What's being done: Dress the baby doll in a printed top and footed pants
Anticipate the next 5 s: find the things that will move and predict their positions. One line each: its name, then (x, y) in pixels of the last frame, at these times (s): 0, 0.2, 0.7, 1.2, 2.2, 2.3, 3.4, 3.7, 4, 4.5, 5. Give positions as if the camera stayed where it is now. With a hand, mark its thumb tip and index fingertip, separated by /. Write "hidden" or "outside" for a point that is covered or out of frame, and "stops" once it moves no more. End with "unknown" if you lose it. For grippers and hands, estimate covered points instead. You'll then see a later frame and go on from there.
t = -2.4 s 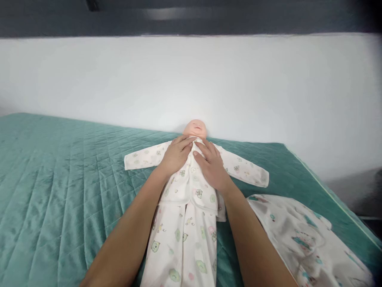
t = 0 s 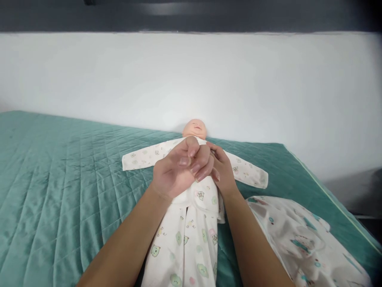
white printed baby top: (193, 179) (193, 179) (190, 172) (190, 172) (192, 174) (193, 176) (187, 176) stops
left hand: (195, 157)/(185, 158) (185, 141)/(178, 149) (189, 149)/(192, 151) (192, 149)/(195, 149) (196, 153)/(200, 154) (197, 153)/(201, 155) (182, 162)/(181, 172) (181, 161)/(185, 165) (184, 165)/(192, 165) (184, 178)/(192, 173) (184, 173)/(193, 171)
right hand: (207, 149)/(205, 145) (206, 149)/(205, 146) (202, 153)/(199, 150) (202, 153)/(199, 152) (205, 151)/(204, 153) (205, 153)/(204, 154) (197, 173)/(197, 172) stops

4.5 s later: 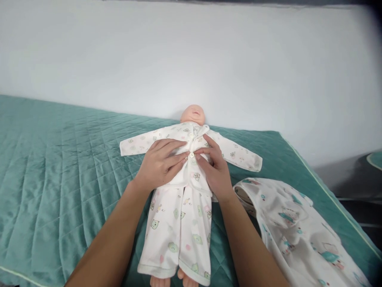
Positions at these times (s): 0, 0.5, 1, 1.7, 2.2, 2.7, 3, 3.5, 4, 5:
left hand: (183, 160)/(191, 156) (183, 156)/(191, 154) (184, 152)/(190, 151) (187, 155)/(189, 157) (186, 155)/(188, 158) (189, 160)/(198, 156) (189, 160)/(198, 154) (189, 159)/(191, 155) (186, 157)/(189, 155) (146, 139)/(142, 139)
right hand: (197, 155)/(195, 154) (197, 155)/(195, 154) (196, 156)/(195, 154) (195, 156)/(194, 155) (192, 159)/(191, 157) (220, 148)/(223, 149) (228, 147)/(226, 154) (246, 142)/(239, 171) (243, 143)/(240, 172) (206, 154)/(207, 149)

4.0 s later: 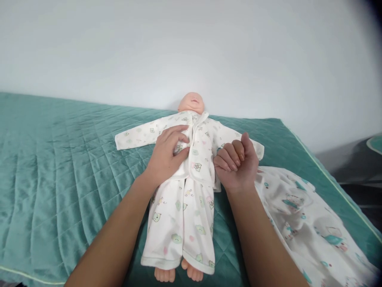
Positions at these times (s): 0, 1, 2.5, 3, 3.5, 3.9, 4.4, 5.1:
white printed baby top: (192, 148) (195, 149) (196, 139) (200, 135) (219, 143) (217, 141) (217, 141) (222, 145)
left hand: (186, 148)/(189, 145) (142, 131)/(138, 131) (158, 123)/(152, 138) (170, 128)/(161, 136) (164, 124)/(156, 133) (160, 122)/(153, 130) (161, 124)/(156, 132) (149, 123)/(150, 118)
right hand: (247, 130)/(243, 160) (207, 143)/(208, 137) (190, 152)/(188, 132) (183, 147)/(185, 128) (235, 132)/(225, 125) (222, 140)/(228, 134) (219, 142)/(225, 134) (236, 153)/(229, 139)

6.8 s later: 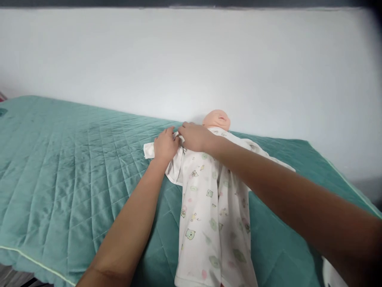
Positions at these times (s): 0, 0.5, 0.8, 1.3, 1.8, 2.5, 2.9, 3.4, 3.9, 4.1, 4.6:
baby doll: (215, 161) (223, 164) (233, 163) (223, 167) (217, 165) (217, 166) (217, 164) (212, 164) (208, 162) (208, 162) (204, 159)
white printed baby top: (175, 163) (181, 162) (186, 162) (182, 168) (179, 168) (252, 175) (252, 176) (249, 176) (246, 175) (245, 175) (242, 172)
left hand: (176, 136)/(175, 127) (171, 136)/(176, 128) (169, 139)/(176, 134) (183, 143)/(185, 133) (183, 144)/(182, 136) (243, 149)/(250, 145) (256, 151)/(258, 154) (253, 153)/(247, 148) (250, 150)/(250, 144) (249, 156)/(248, 152) (243, 143)/(245, 138)
right hand: (185, 141)/(181, 137) (190, 140)/(187, 134) (202, 134)/(200, 129) (191, 141)/(188, 135) (246, 149)/(241, 141) (255, 153)/(255, 147) (254, 153)/(253, 148) (257, 153)/(255, 149) (261, 154)/(260, 152) (259, 154)/(259, 152) (268, 153)/(266, 153)

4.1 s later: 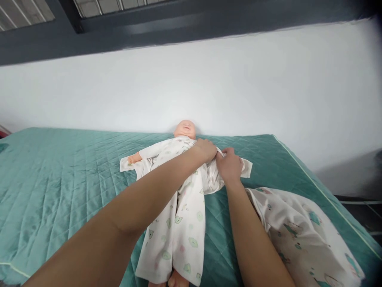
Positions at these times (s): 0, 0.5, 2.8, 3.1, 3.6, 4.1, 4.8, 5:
white printed baby pants: (177, 214) (177, 214) (169, 204) (170, 206) (169, 208) (169, 219) (170, 220) (169, 223)
left hand: (211, 156)/(212, 153) (200, 146)/(205, 141) (169, 150)/(164, 146) (170, 150)/(166, 152) (173, 153)/(166, 156) (152, 163)/(154, 173) (149, 181)/(150, 182) (149, 181)/(151, 182)
right hand: (219, 153)/(221, 151) (226, 151)/(227, 152) (173, 161)/(180, 142) (172, 164)/(181, 143) (171, 164)/(181, 161) (176, 164)/(186, 167) (179, 168)/(187, 173) (183, 177)/(188, 184)

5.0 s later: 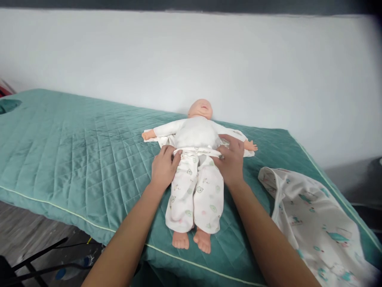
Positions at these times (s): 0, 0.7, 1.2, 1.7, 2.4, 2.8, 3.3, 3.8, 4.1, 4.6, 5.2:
baby doll: (198, 142) (198, 142) (198, 142) (198, 142) (201, 133) (199, 129) (200, 133) (201, 128) stops
white printed baby pants: (196, 189) (195, 192) (194, 192) (195, 188) (193, 170) (192, 166) (192, 173) (192, 166) (194, 166) (194, 169) (194, 170)
left hand: (179, 151)/(178, 153) (179, 152)/(177, 154) (179, 152)/(176, 155) (182, 148)/(181, 152) (186, 134)/(184, 139) (186, 130)/(182, 136) (183, 137)/(182, 142) (185, 128)/(182, 135) (184, 130)/(183, 136) (182, 139)/(181, 140) (184, 142)/(186, 138)
right hand: (211, 152)/(216, 158) (214, 170)/(218, 175) (212, 170)/(217, 177) (210, 167)/(213, 164) (208, 149)/(212, 153) (206, 141)/(215, 150) (208, 150)/(217, 159) (209, 142)/(217, 151) stops

